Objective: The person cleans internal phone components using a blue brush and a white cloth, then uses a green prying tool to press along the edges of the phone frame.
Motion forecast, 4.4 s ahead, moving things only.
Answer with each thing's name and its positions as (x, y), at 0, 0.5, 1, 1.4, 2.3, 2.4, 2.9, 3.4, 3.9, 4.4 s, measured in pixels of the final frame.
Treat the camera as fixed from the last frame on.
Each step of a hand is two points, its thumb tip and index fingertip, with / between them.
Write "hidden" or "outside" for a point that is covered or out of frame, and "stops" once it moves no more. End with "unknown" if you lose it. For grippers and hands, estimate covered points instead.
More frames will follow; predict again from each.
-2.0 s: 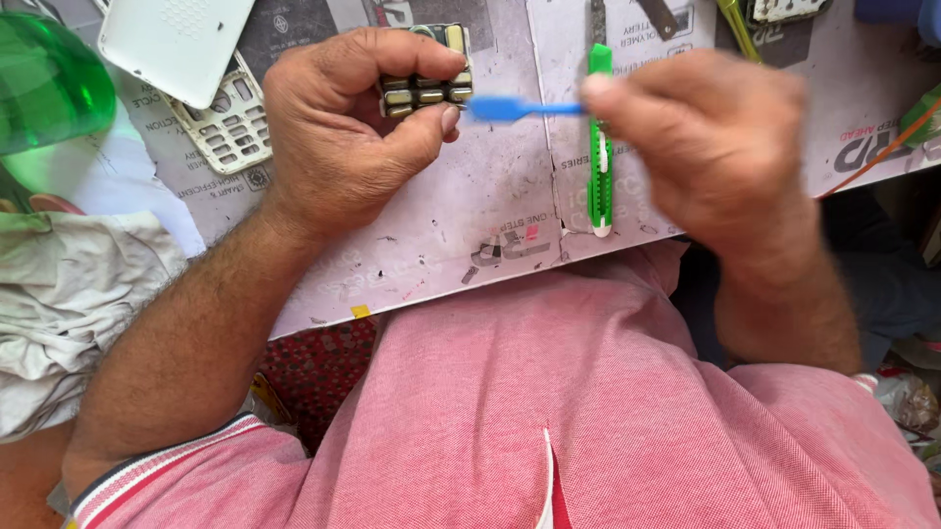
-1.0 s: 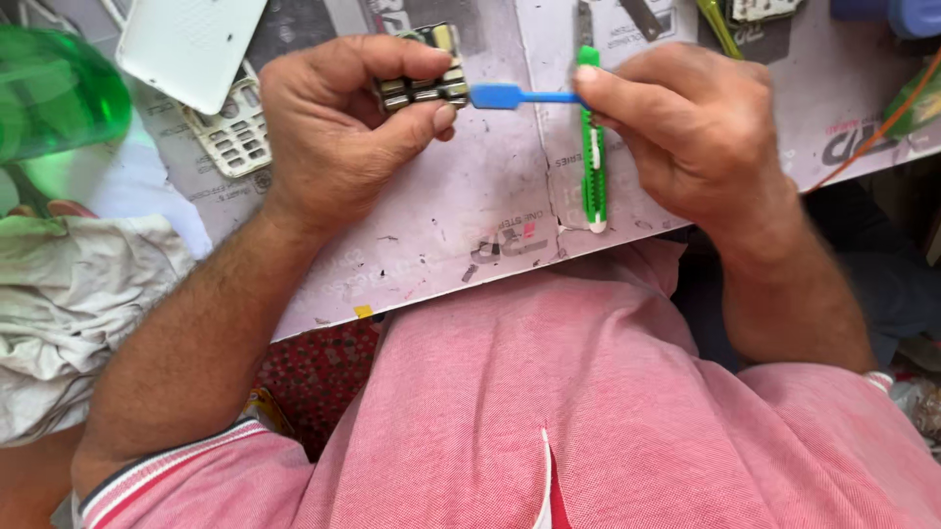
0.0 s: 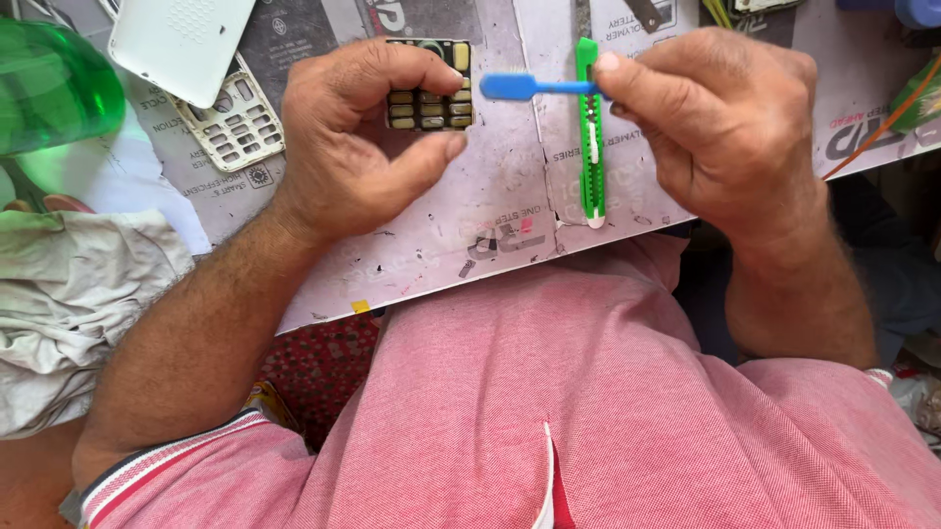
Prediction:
blue toothbrush: (579, 88) (532, 102) (519, 106) (506, 101) (513, 83) (519, 94) (488, 79) (515, 82) (523, 73) (543, 76)
black and gold phone keypad: (429, 87) (421, 84) (429, 83) (426, 77) (420, 65) (426, 76) (425, 58) (435, 64) (373, 80) (443, 57)
left hand: (454, 126)/(446, 94) (453, 109)/(445, 92) (454, 113)/(447, 90) (454, 106)/(446, 78) (436, 101)/(441, 57) (450, 106)/(455, 64) (454, 91)/(459, 43) (438, 89)/(461, 45) (414, 99)/(399, 58) (469, 98)/(462, 65)
right hand: (622, 95)/(602, 72) (593, 108)/(561, 88) (572, 102)/(543, 84) (567, 95)/(544, 84) (550, 103)/(534, 68) (548, 114)/(534, 78) (535, 95)/(518, 65) (516, 76)/(504, 58) (565, 88)/(548, 71) (564, 98)/(562, 64)

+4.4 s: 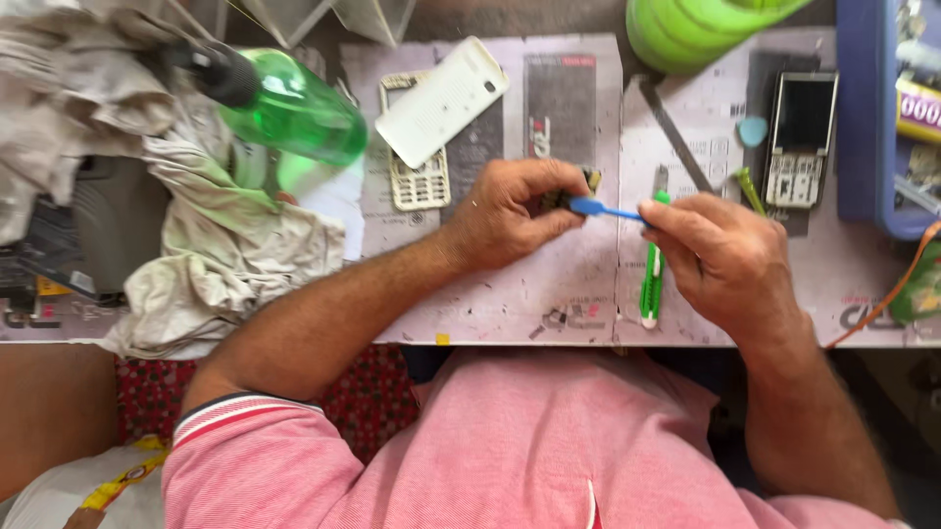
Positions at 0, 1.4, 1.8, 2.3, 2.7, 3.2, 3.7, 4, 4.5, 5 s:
blue toothbrush: (634, 216) (655, 184) (652, 185) (629, 227) (620, 216) (650, 197) (621, 207) (642, 185) (622, 181) (623, 180)
black and gold phone keypad: (573, 191) (577, 203) (572, 207) (561, 194) (556, 187) (552, 186) (549, 186) (554, 195) stops
left hand: (582, 218)/(584, 198) (577, 238)/(588, 214) (580, 235)/(586, 216) (576, 212)/(585, 191) (564, 206)/(559, 189) (559, 205)/(555, 182) (557, 207)/(560, 166) (560, 215)/(567, 174) (560, 217)/(571, 187) (565, 213)/(574, 188)
right hand: (643, 233)/(648, 210) (604, 208)/(615, 187) (599, 211)/(612, 194) (633, 222)/(631, 204) (650, 225)/(642, 208) (658, 216)/(659, 196) (638, 220)/(645, 203) (630, 203)/(629, 183) (589, 196)/(593, 191) (588, 193)/(593, 188)

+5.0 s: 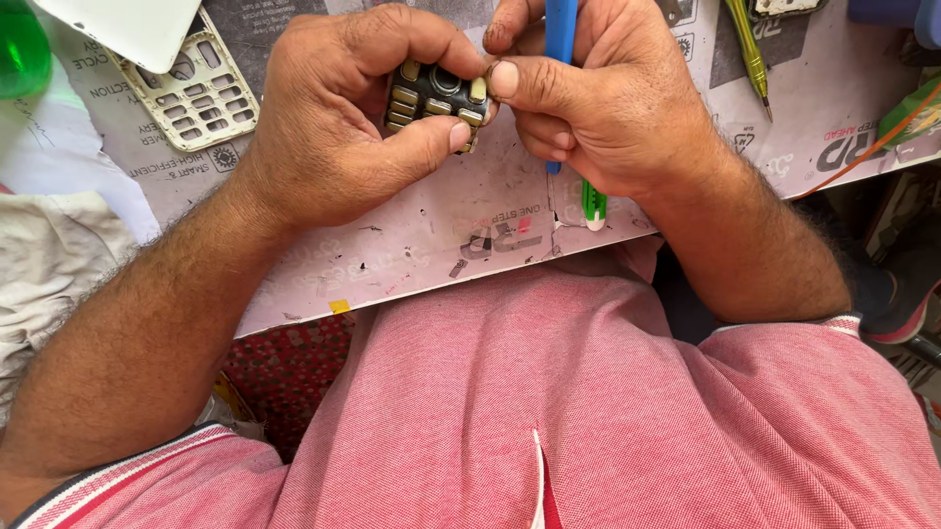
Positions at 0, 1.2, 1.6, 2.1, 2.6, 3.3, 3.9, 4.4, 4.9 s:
blue toothbrush: (560, 32) (511, 107) (540, 70) (526, 89) (558, 78) (514, 93) (522, 75) (541, 53) (552, 55)
black and gold phone keypad: (440, 100) (421, 93) (408, 99) (411, 102) (415, 103) (414, 109) (414, 107) (418, 109) (423, 110)
left hand: (467, 124)/(474, 73) (424, 47)/(433, 43) (424, 45)/(425, 45) (437, 48)/(417, 70) (437, 41)/(415, 70) (445, 59)/(438, 55) (445, 52)/(427, 62) (445, 64)/(442, 50) (453, 55)/(438, 59)
right hand: (500, 74)/(508, 56) (557, 114)/(527, 87) (583, 76)/(563, 67) (579, 85)/(558, 78) (570, 67)/(540, 61) (569, 66)/(547, 65) (579, 67)/(555, 59) (564, 77)/(554, 65) (573, 73)/(551, 65)

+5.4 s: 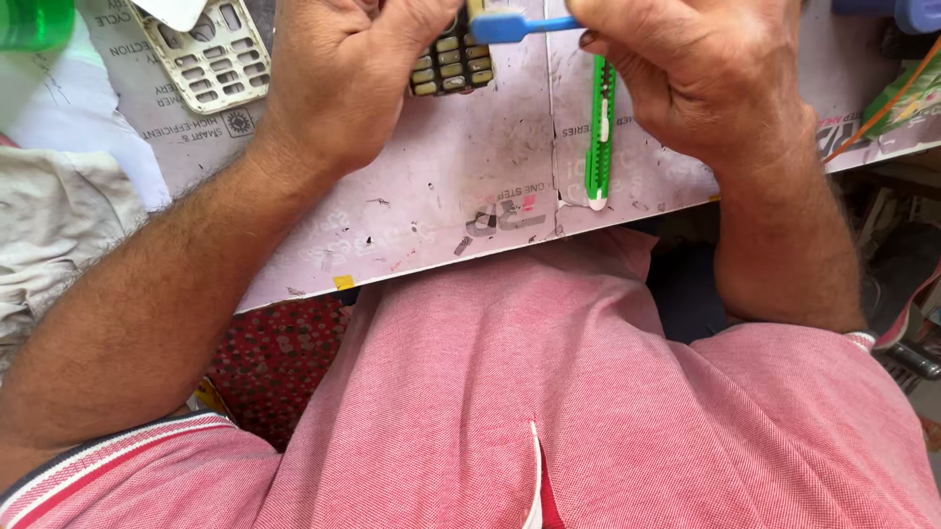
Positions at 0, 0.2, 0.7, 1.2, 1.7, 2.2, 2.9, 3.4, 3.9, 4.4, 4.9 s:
blue toothbrush: (569, 23) (574, 20) (536, 68) (562, 47) (507, 32) (510, 40) (518, 35) (531, 40) (539, 54) (531, 63) (535, 77)
black and gold phone keypad: (447, 53) (450, 40) (444, 21) (451, 17) (454, 21) (457, 22) (452, 12) outside outside (443, 1) (437, 4)
left hand: (449, 7)/(441, 44) (439, 35)/(440, 35) (430, 19)/(437, 24) (439, 21)/(457, 22) (439, 14)/(435, 22) (441, 12)/(441, 49) (431, 17)/(448, 47) outside/(446, 21) outside/(414, 21) outside/(418, 28) outside/(416, 17)
right hand: (604, 52)/(594, 32) (601, 50)/(597, 14) (553, 93)/(556, 60) (569, 76)/(565, 42) (527, 69)/(528, 32) (532, 45)/(531, 10) (541, 57)/(540, 28) (540, 70)/(540, 43) (539, 76)/(541, 50) (538, 78)/(536, 51) (543, 76)/(541, 58)

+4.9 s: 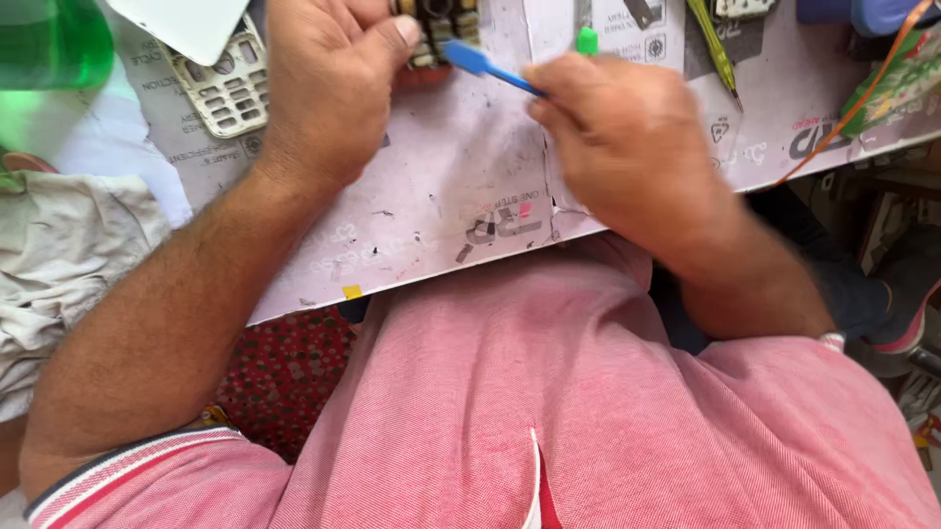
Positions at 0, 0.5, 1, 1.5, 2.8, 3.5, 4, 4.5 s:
blue toothbrush: (529, 88) outside outside (600, 0) (589, 32) (588, 56) (553, 60) (567, 61)
black and gold phone keypad: (440, 26) (474, 12) (485, 30) (473, 35) (471, 44) (475, 61) stops
left hand: (417, 10)/(420, 39) (448, 38)/outside (442, 45)/outside (421, 44)/outside (460, 90)/(477, 20) (459, 95)/(443, 36) (475, 95)/(456, 37) (469, 89)/(459, 28)
right hand: (537, 88)/(534, 71) outside/(542, 5) (536, 1)/outside (530, 5)/(539, 31) (626, 63)/(646, 78) (632, 69)/(613, 47) (591, 61)/(566, 51) (604, 59)/(574, 47)

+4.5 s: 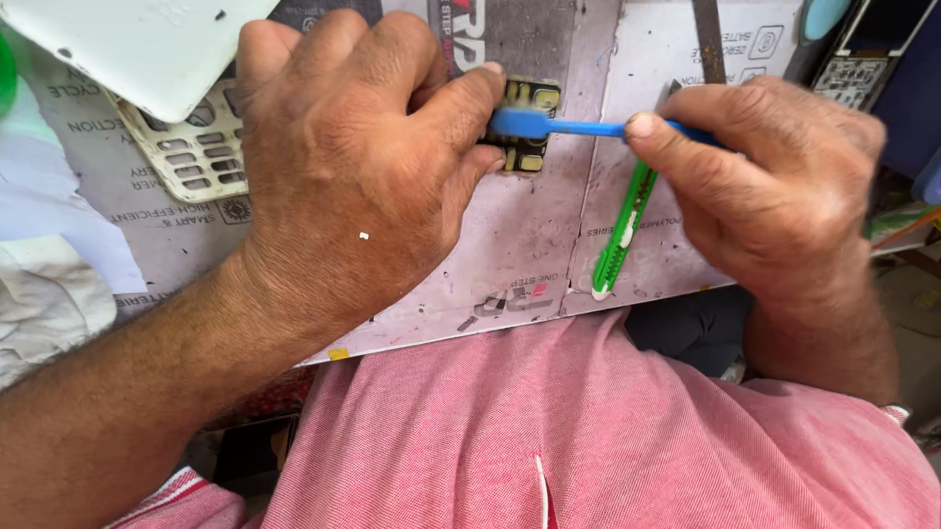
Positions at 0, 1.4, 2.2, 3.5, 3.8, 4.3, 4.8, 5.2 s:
blue toothbrush: (615, 129) (584, 124) (663, 140) (621, 160) (572, 144) (625, 155) (585, 139) (579, 136)
left hand: (488, 152)/(486, 84) (490, 153)/(480, 89) (479, 160)/(471, 95) (462, 163)/(474, 117) (470, 160)/(479, 113) (471, 161)/(480, 109) (469, 161)/(484, 111) (471, 157)/(483, 101)
right hand: (659, 130)/(629, 123) (653, 156)/(634, 143) (684, 135)/(659, 128) (682, 179)/(652, 179) (641, 163)/(609, 159) (668, 166)/(638, 153) (652, 164)/(629, 157) (659, 174)/(636, 163)

